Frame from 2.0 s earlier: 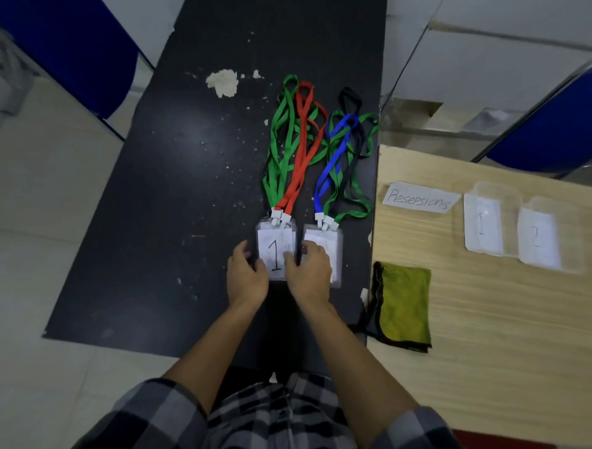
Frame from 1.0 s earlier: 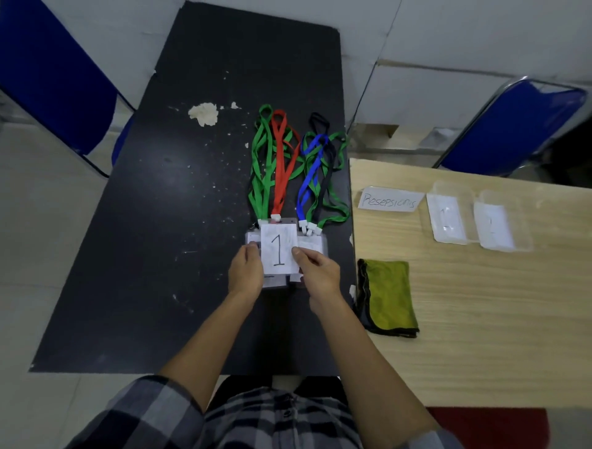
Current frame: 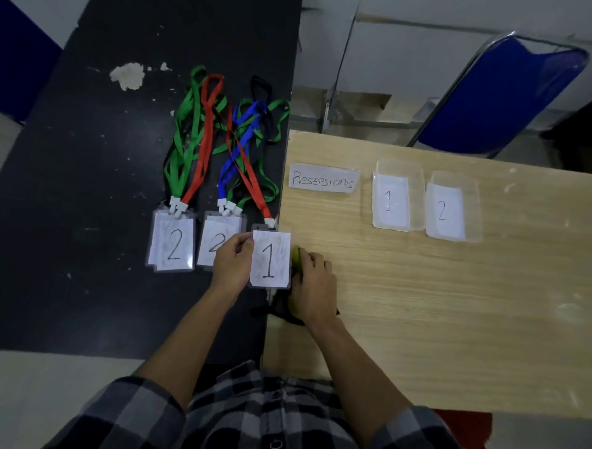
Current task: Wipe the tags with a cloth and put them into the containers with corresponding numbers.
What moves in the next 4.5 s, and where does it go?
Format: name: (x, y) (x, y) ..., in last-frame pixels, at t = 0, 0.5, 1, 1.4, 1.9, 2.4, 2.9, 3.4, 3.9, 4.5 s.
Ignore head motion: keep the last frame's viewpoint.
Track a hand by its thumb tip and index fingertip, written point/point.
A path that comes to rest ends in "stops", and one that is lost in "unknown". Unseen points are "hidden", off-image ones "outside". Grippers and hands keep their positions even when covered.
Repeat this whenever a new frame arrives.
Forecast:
number 1 tag with red lanyard: (271, 258) (287, 276) stops
yellow-green cloth with black trim: (298, 282) (324, 299) (309, 290) (313, 283) (313, 269) (308, 278) (309, 273) (304, 270) (308, 291) (304, 290)
left hand: (247, 239)/(253, 234) (271, 265)/(268, 250) (269, 289)/(270, 264) stops
right hand: (298, 275)/(303, 249) (324, 287)/(319, 266) (310, 275)/(295, 258) (317, 274)/(296, 260) (322, 263)/(299, 243) (310, 282)/(292, 270) (318, 275)/(296, 260) (308, 272)/(291, 255) (313, 294)/(293, 283) (310, 293)/(291, 289)

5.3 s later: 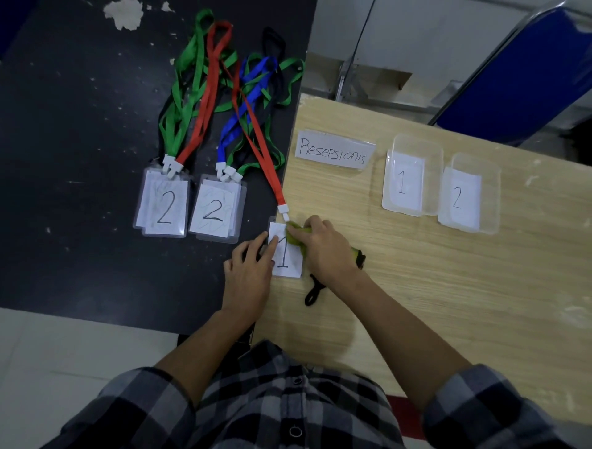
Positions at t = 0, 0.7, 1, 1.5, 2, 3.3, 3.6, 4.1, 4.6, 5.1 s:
number 1 tag with red lanyard: (286, 250) (288, 255) (286, 254) (291, 237) (290, 239) (291, 237) (293, 234) (291, 238) (299, 226) (297, 226)
yellow-green cloth with black trim: (298, 240) (295, 249) (292, 246) (296, 246) (298, 241) (305, 238) (297, 247) (309, 234) (316, 261) (316, 264)
left hand: (268, 267)/(271, 239) (272, 268)/(273, 243) (273, 262)/(269, 235) (267, 256)/(270, 232) (275, 234)/(282, 202) (275, 233)/(283, 203) (275, 234)/(282, 202) (273, 235)/(282, 202) (291, 235)/(274, 203) (288, 232)/(277, 214)
right hand: (308, 244)/(290, 223) (305, 252)/(283, 231) (303, 247)/(280, 229) (303, 252)/(283, 232) (306, 248)/(287, 227) (311, 243)/(289, 224) (305, 250)/(281, 233) (315, 237)/(293, 217) (324, 270)/(307, 235) (322, 259)/(310, 229)

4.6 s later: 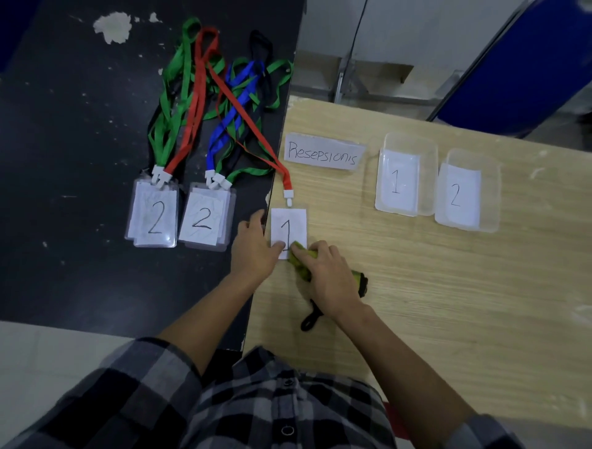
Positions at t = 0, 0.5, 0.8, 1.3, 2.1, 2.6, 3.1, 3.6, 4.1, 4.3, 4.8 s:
number 1 tag with red lanyard: (289, 231) (286, 231) (281, 226) (300, 232) (290, 246) (263, 238) (247, 231) (234, 204) (180, 53) outside outside
yellow-green cloth with black trim: (303, 267) (303, 269) (301, 260) (308, 275) (304, 245) (301, 242) (297, 265) (302, 274) stops
left hand: (280, 241)/(262, 208) (278, 238)/(266, 220) (274, 236)/(264, 221) (284, 243)/(282, 232) (276, 246)/(276, 233) (251, 240)/(249, 226) (234, 245)/(236, 227) (233, 210)/(232, 184) outside/(152, 13) outside outside
right hand: (315, 275)/(296, 240) (312, 264)/(300, 234) (306, 248)/(303, 221) (309, 260)/(295, 237) (310, 256)/(296, 224) (309, 248)/(302, 215) (303, 250)/(325, 225) (263, 170)/(257, 186) (242, 19)/outside outside (130, 50)/(87, 39)

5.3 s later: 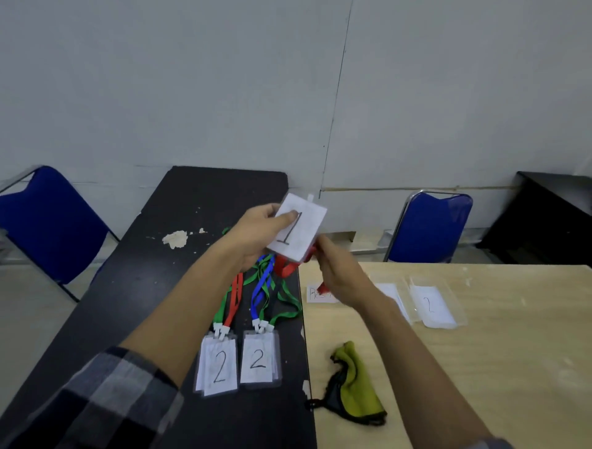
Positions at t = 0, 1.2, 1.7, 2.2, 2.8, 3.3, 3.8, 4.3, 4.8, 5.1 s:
number 1 tag with red lanyard: (297, 227) (305, 275) (314, 320) (348, 362) (409, 370) (405, 374) (409, 370) stops
left hand: (294, 213)/(297, 215) (307, 266)/(307, 258) (317, 310)/(313, 300) (345, 347)/(344, 340) (401, 359)/(390, 348) (401, 365)/(390, 352) (403, 356)/(388, 348) (350, 356)/(353, 354) (244, 386)/(249, 380) (233, 388)/(238, 381)
right hand: (315, 249)/(303, 240) (320, 281)/(306, 272) (325, 303)/(313, 307) (364, 353)/(345, 348) (426, 354)/(410, 356) (422, 350)/(421, 345) (429, 353)/(425, 345) (371, 366)/(362, 357) (264, 363)/(275, 358) (254, 359)/(277, 345)

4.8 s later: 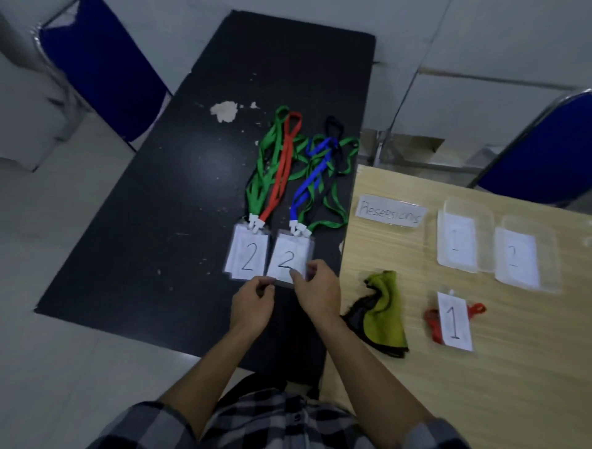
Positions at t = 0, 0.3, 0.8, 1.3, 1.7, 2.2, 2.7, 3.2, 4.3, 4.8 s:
yellow-green cloth with black trim: (381, 316) (381, 316) (381, 316) (381, 316) (369, 300) (388, 313) (370, 312) (374, 300) (375, 311) (367, 316)
number 2 tag with black lanyard: (289, 257) (288, 255) (292, 256) (340, 286) (336, 302) (356, 302) stops
left hand: (269, 285)/(275, 280) (259, 282)/(265, 277) (256, 273)/(263, 268) (324, 269)/(332, 266) (319, 285)/(324, 281) (346, 287)/(342, 278) (339, 300)/(345, 276) stops
right hand: (293, 269)/(306, 267) (285, 261)/(311, 254) (308, 253)/(312, 255) (368, 288)/(370, 288) (376, 295)/(389, 276) (388, 311)/(392, 291) (378, 320)/(367, 297) (383, 310)/(370, 282) (386, 320)/(368, 298) (377, 332)/(362, 304)

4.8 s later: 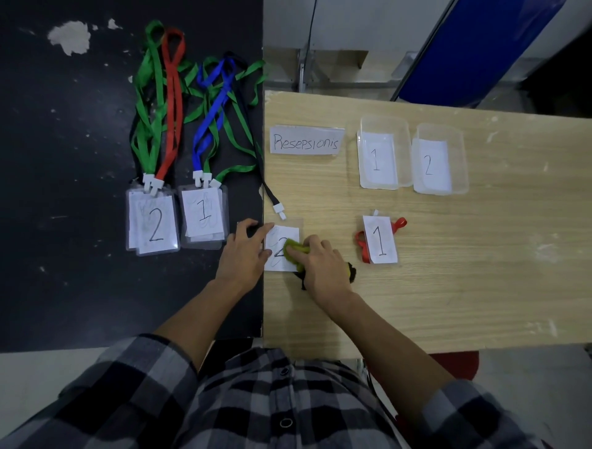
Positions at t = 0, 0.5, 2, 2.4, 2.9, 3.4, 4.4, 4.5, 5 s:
yellow-green cloth with black trim: (298, 256) (295, 277) (283, 271) (282, 258) (282, 236) (272, 250) (282, 270) (287, 248) (296, 254)
right hand: (308, 269)/(289, 246) (306, 281)/(287, 267) (297, 276)/(276, 255) (294, 264)/(279, 245) (296, 245)/(280, 226) (286, 260)/(268, 240) (302, 282)/(278, 263) (302, 256)/(281, 235) (310, 268)/(290, 242)

